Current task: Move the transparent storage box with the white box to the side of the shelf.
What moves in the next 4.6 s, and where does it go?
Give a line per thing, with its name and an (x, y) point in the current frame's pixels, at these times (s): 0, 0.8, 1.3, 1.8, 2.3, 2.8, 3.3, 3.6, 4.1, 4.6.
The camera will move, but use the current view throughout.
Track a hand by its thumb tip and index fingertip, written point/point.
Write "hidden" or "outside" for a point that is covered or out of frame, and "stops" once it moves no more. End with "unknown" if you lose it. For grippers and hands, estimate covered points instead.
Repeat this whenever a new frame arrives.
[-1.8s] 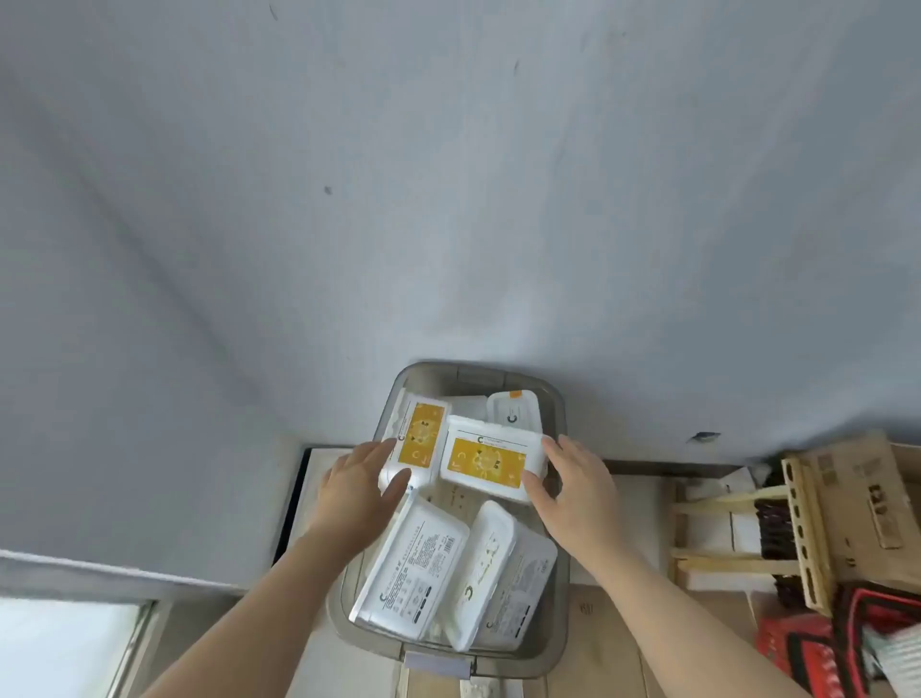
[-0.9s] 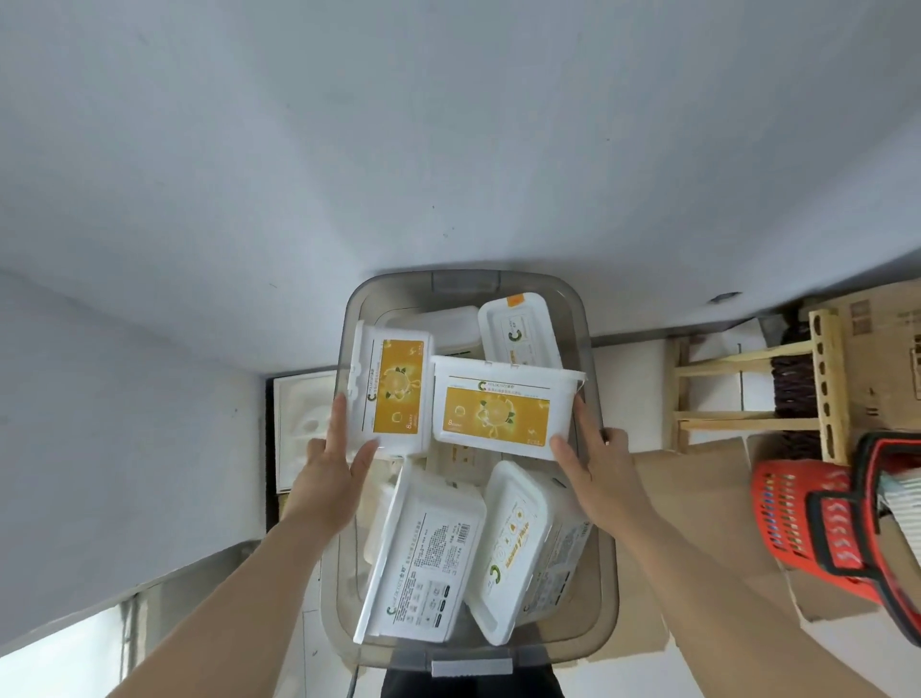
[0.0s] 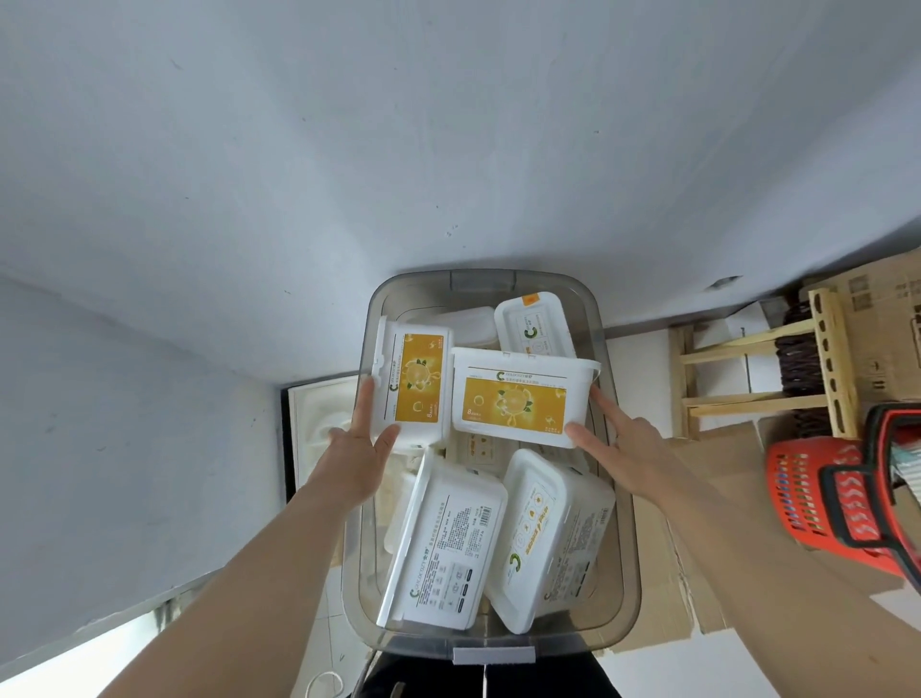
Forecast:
transparent gray storage box: (491, 466) (689, 602) outside outside outside outside outside outside outside outside
white box with yellow label: (521, 399) (826, 580) outside outside outside outside outside outside outside outside
white box with yellow label: (413, 381) (690, 461) outside outside outside outside outside outside outside outside
white box with yellow label: (445, 544) (596, 644) outside outside outside outside outside outside outside outside
white box with yellow label: (550, 538) outside outside outside outside outside outside outside outside outside
left hand: (396, 422)/(370, 375) (638, 483)/(646, 409) outside outside outside outside outside outside outside outside
right hand: (566, 423)/(588, 378) (915, 688)/(914, 623) outside outside outside outside outside outside outside outside

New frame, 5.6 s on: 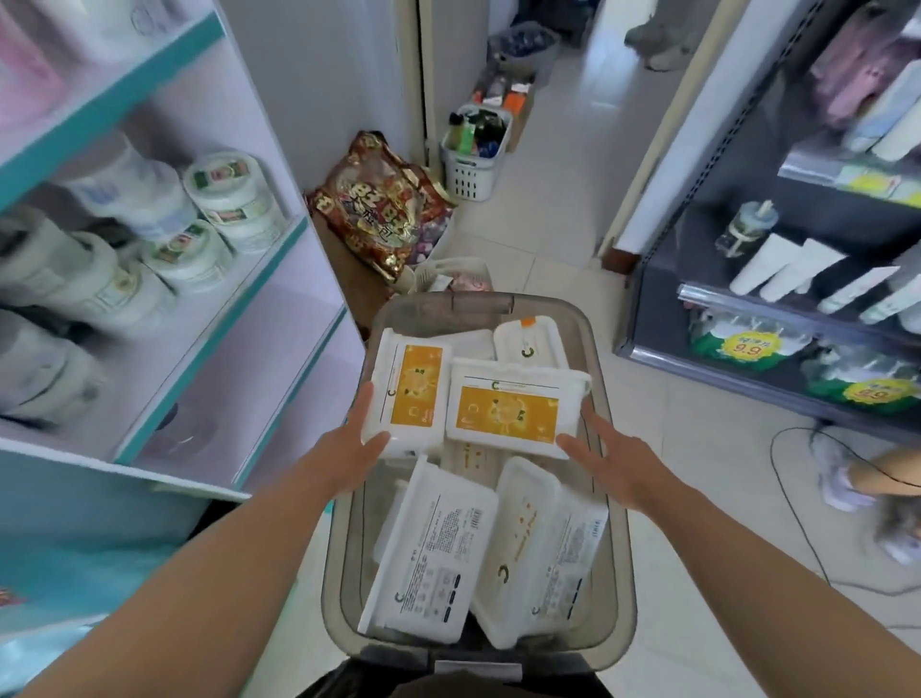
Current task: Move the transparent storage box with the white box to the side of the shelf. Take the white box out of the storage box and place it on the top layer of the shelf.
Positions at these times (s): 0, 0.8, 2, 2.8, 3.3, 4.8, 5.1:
transparent gray storage box: (482, 481) (419, 342) (417, 328) stops
white box with yellow label: (515, 407) (445, 287) (432, 262) (435, 282) (431, 240) hidden hidden
white box with yellow label: (409, 391) (369, 287) (365, 264) stops
white box with yellow label: (432, 553) (380, 394) (366, 364) stops
white box with yellow label: (540, 550) (462, 394) (433, 378) stops
left hand: (400, 432)/(374, 380) (350, 301)/(335, 272) (384, 276)/(378, 266) (426, 244)/(415, 246) (410, 230)/(385, 227) unknown
right hand: (559, 432)/(582, 400) (470, 294)/(496, 294) (474, 280)/(491, 266) (465, 258)/(481, 264) (464, 231)/(470, 227) unknown

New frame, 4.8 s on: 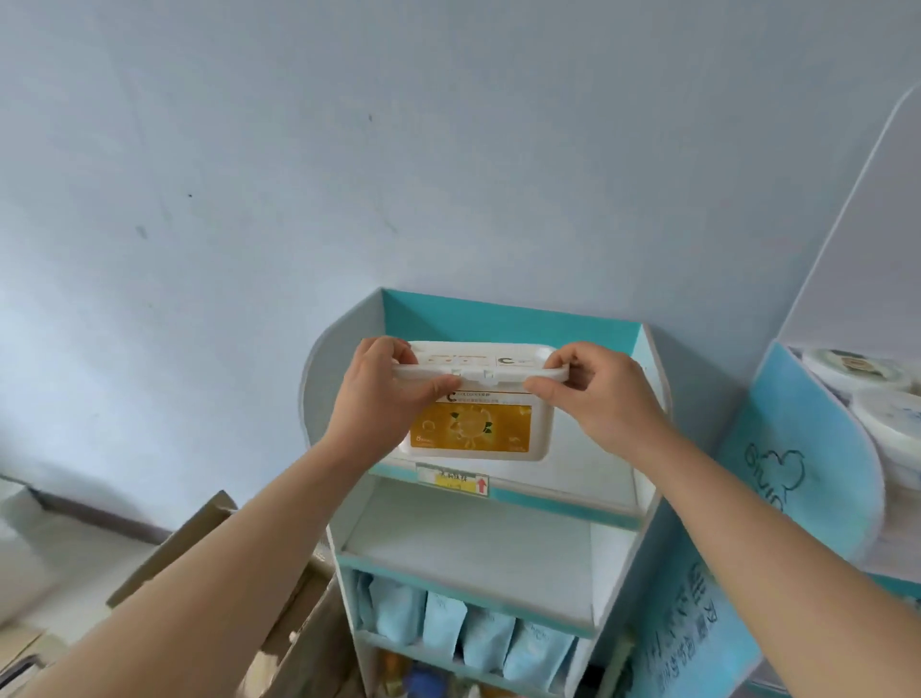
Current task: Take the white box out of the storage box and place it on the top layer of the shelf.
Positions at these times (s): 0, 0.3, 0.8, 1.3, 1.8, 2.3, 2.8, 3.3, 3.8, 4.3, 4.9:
white box with yellow label: (478, 402) (446, 373) (438, 364) (441, 362) (433, 356) stops
left hand: (457, 369)/(420, 359) (430, 360)/(402, 354) (424, 356)/(401, 347) (423, 356)/(411, 335) (577, 499)/(567, 463) outside outside outside outside outside outside
right hand: (524, 382)/(543, 378) (487, 364)/(498, 352) (474, 356)/(486, 345) (486, 369)/(492, 343) (634, 513)/(641, 458) outside outside outside outside outside outside

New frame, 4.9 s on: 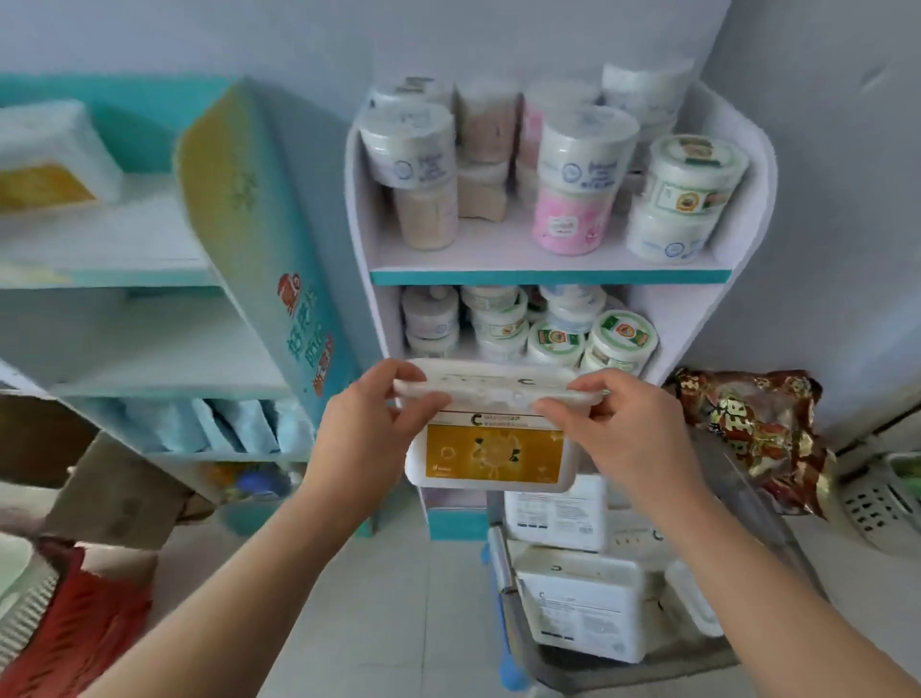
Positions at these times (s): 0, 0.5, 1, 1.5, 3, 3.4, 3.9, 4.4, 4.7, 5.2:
white box with yellow label: (494, 427) (24, 330) outside (23, 180) (146, 155) (152, 148) stops
left hand: (443, 389)/(425, 382) outside outside outside (94, 151)/(95, 141) (98, 136)/(105, 116) (37, 135)/(60, 110) (276, 354)/(307, 335) (452, 450)/(464, 437) (519, 474)/(510, 466)
right hand: (537, 405)/(563, 391) (29, 286)/(109, 271) (3, 140)/(31, 131) (46, 139)/(71, 135) (162, 154)/(182, 146) (167, 146)/(190, 143) (100, 149)/(143, 140) (355, 413)/(401, 389) (545, 532)/(584, 518) (599, 500)/(620, 494)

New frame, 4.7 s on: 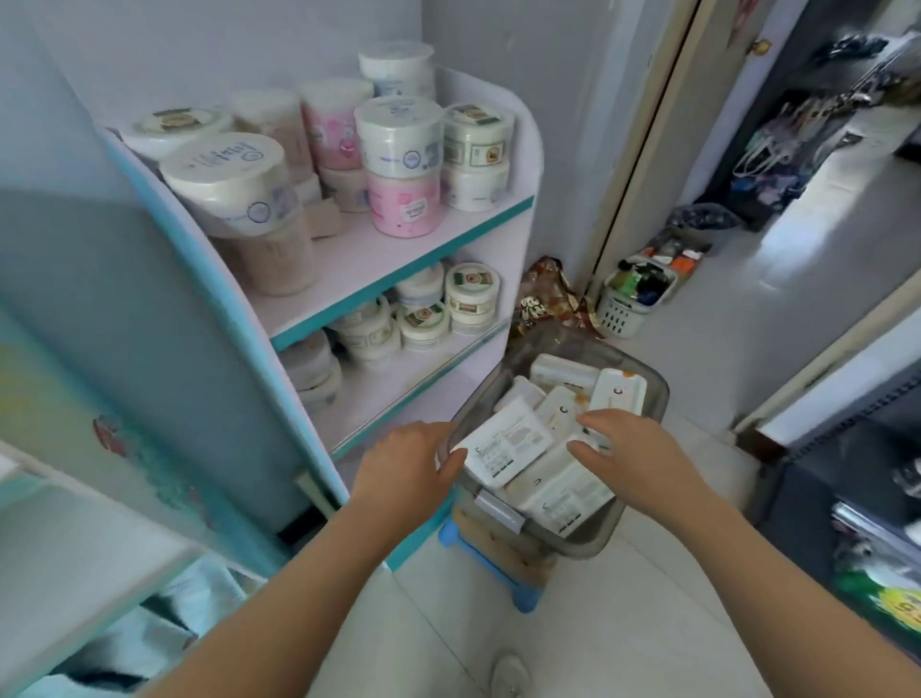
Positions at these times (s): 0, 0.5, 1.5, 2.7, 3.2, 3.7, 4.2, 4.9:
white box with yellow label: (502, 443) (497, 454) (509, 455) outside outside outside outside outside
left hand: (462, 443)/(453, 428) (474, 437)/(460, 438) (495, 435)/(480, 436) unknown
right hand: (568, 441)/(573, 414) (541, 407)/(545, 395) (535, 408)/(543, 395) outside outside outside outside (93, 558)/(113, 491)

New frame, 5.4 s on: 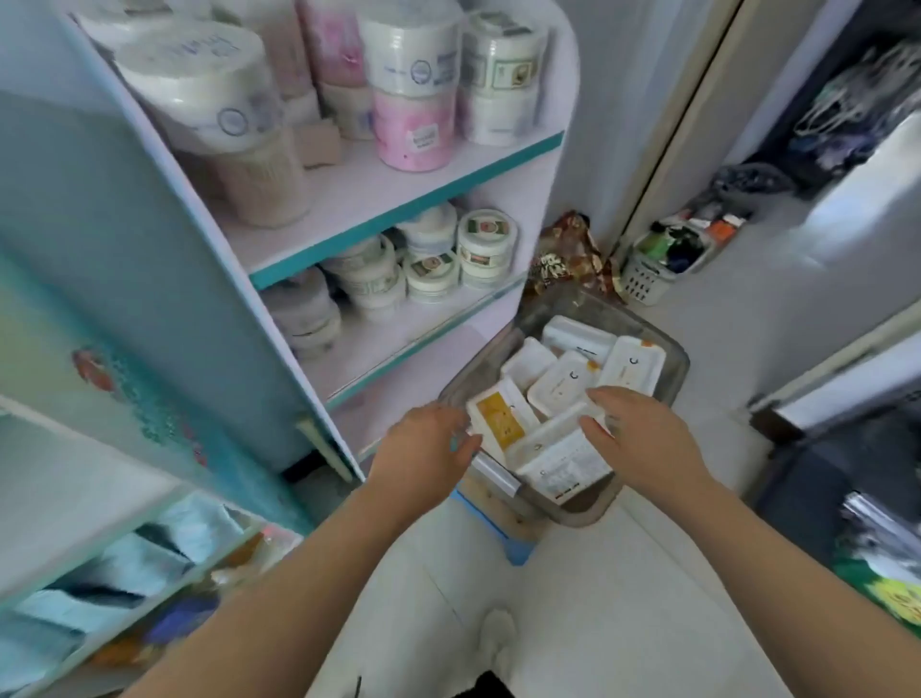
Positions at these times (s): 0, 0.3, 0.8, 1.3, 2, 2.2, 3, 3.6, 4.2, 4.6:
white box with yellow label: (564, 453) (564, 453) (568, 448) (569, 418) (102, 491) outside outside outside outside hidden
left hand: (476, 432)/(467, 417) (535, 448)/(517, 433) (550, 453)/(526, 450) (548, 412)/(521, 398) outside outside outside outside (167, 397)/(164, 362) (518, 373)/(508, 356)
right hand: (582, 419)/(588, 394) (611, 422)/(614, 399) (582, 425)/(585, 400) (599, 399)/(609, 378) (177, 397)/(254, 337) outside outside outside (275, 367)/(302, 348) (611, 370)/(613, 348)

